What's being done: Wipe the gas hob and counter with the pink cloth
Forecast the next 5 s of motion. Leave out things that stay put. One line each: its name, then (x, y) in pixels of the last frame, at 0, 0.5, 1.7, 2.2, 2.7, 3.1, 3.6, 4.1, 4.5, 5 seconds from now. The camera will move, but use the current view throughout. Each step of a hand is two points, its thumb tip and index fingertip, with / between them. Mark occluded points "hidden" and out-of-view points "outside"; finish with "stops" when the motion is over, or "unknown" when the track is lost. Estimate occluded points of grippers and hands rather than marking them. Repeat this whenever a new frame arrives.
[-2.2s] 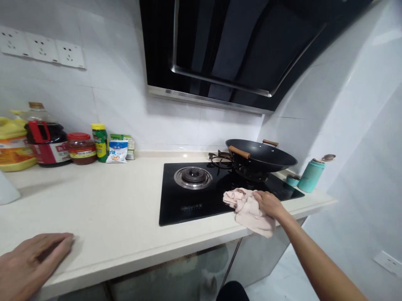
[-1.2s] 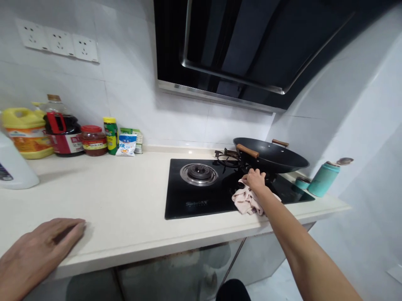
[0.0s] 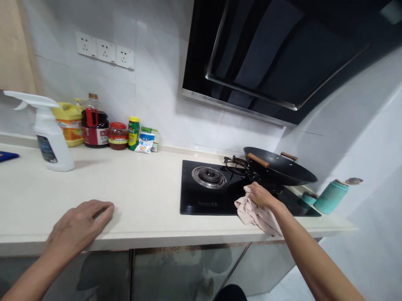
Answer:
pink cloth: (256, 212) (264, 218) (261, 217) (260, 216) (261, 217) (259, 216) (260, 216) (261, 217) (261, 216) (259, 213)
right hand: (249, 193)/(243, 189) (270, 202)/(269, 191) (254, 193)/(249, 193) (254, 194)/(249, 194) (255, 194)/(249, 194) (254, 194)/(248, 193) (255, 194)/(248, 191) (256, 194)/(250, 194) (255, 191)/(252, 192) (250, 189)/(248, 191)

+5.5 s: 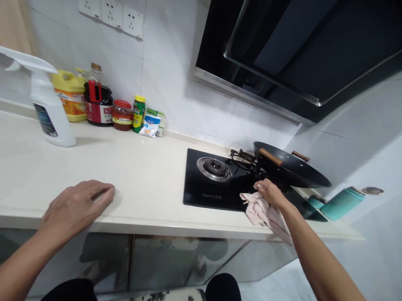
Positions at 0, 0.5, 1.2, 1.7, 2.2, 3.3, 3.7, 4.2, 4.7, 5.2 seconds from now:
pink cloth: (265, 212) (265, 213) (265, 215) (267, 213) (267, 211) (263, 212) (271, 215) stops
left hand: (112, 192)/(111, 192) (111, 192)/(111, 193) (112, 192)/(111, 193) (111, 193)/(110, 193) (111, 192)/(110, 193) (132, 190)/(132, 191) (246, 197)/(247, 194) (256, 190)/(255, 186) stops
right hand: (258, 188)/(253, 188) (260, 189)/(253, 188) (260, 190)/(253, 186) (256, 187)/(255, 188) (254, 186)/(256, 188) (263, 197)/(265, 191) (275, 203)/(271, 200) stops

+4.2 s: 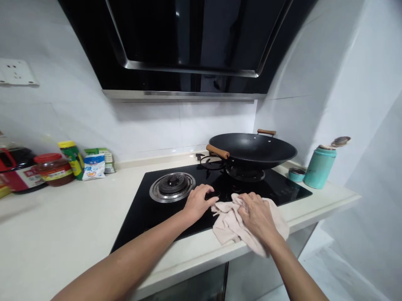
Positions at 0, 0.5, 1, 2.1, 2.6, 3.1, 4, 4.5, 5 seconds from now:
pink cloth: (244, 222) (244, 223) (244, 224) (251, 216) (249, 219) (215, 237) (211, 203) (179, 230) (158, 247)
left hand: (216, 199)/(214, 194) (216, 198)/(215, 196) (216, 198)/(216, 195) (179, 229)/(176, 234) (131, 271)/(137, 258) (117, 268)/(125, 254) (113, 269)/(124, 256) (114, 268)/(124, 255) (124, 250)/(130, 233)
right hand: (243, 207)/(239, 201) (243, 207)/(239, 203) (243, 207)/(239, 203) (255, 197)/(253, 190) (237, 207)/(234, 195) (207, 222)/(213, 210) (207, 203)/(202, 194) (182, 233)/(172, 219) (235, 204)/(232, 205)

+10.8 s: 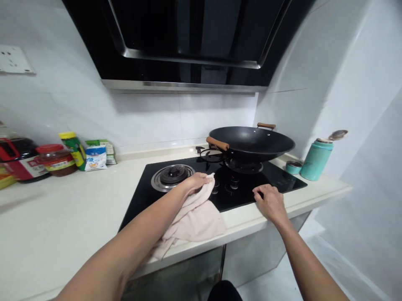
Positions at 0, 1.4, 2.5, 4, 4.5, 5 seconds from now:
pink cloth: (195, 217) (210, 176) (213, 170) (194, 221) hidden hidden
left hand: (216, 181)/(210, 183) (223, 177)/(222, 167) (227, 169)/(225, 164) (220, 242)/(224, 218) (163, 265)/(173, 238) (165, 260)/(169, 239)
right hand: (257, 192)/(253, 193) (257, 192)/(253, 193) (258, 192)/(255, 193) (218, 203)/(216, 205) unknown

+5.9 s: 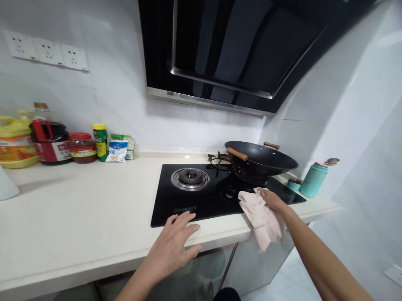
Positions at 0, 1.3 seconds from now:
right hand: (254, 190)/(253, 191) (257, 200)/(261, 193)

